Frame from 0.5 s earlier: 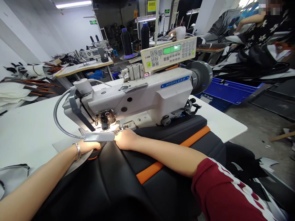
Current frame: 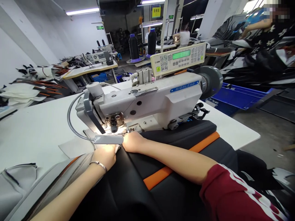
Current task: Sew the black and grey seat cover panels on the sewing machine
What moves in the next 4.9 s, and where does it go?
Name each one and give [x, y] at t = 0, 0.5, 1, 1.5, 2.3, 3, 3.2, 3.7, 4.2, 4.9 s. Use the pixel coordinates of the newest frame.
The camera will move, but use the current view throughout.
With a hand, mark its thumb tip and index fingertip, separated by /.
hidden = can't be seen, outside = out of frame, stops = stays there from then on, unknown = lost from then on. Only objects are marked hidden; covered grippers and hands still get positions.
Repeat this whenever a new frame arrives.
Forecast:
black and grey seat cover with orange stripe: [135, 177] [134, 174] [128, 196] [107, 209] [114, 190] [111, 186] [111, 185] [117, 212] [57, 212] [70, 194]
left hand: [111, 152]/[114, 148] [112, 150]/[115, 146] outside/[128, 197] [30, 214]/[53, 189] [110, 152]/[112, 150] [113, 146]/[114, 146] [98, 148]/[103, 143] [105, 219]/[114, 214] unknown
right hand: [120, 144]/[121, 144] [123, 142]/[121, 141] [120, 141]/[120, 141] [117, 143]/[119, 140] [121, 147]/[117, 147] [117, 146]/[116, 147] [125, 151]/[123, 142] outside/[157, 174] outside/[105, 209] [116, 151]/[115, 152]

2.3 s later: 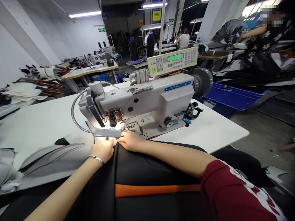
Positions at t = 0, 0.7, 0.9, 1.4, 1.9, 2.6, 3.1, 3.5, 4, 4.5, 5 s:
black and grey seat cover with orange stripe: [113, 181] [110, 177] [109, 176] [115, 197] [61, 196] [72, 182] [73, 178] [72, 177] stops
left hand: [110, 146]/[112, 145] [112, 141]/[113, 142] [98, 143]/[103, 138] [104, 203]/[112, 200] unknown
right hand: [120, 142]/[116, 142] [116, 141]/[115, 142] [123, 145]/[122, 137] [171, 220]/[152, 165] outside/[104, 197] [115, 145]/[114, 146] [117, 147]/[115, 148] [117, 149]/[114, 149] [116, 153]/[110, 148] [113, 157]/[106, 149] [113, 162]/[107, 155]

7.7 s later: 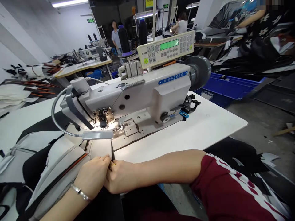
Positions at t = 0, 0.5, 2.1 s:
black and grey seat cover with orange stripe: [65, 169] [64, 167] [64, 162]
left hand: [103, 165]/[109, 165] [101, 156]/[109, 151] [98, 168]/[108, 168]
right hand: [109, 176]/[109, 178] [105, 183]/[108, 182] [104, 186]/[103, 184]

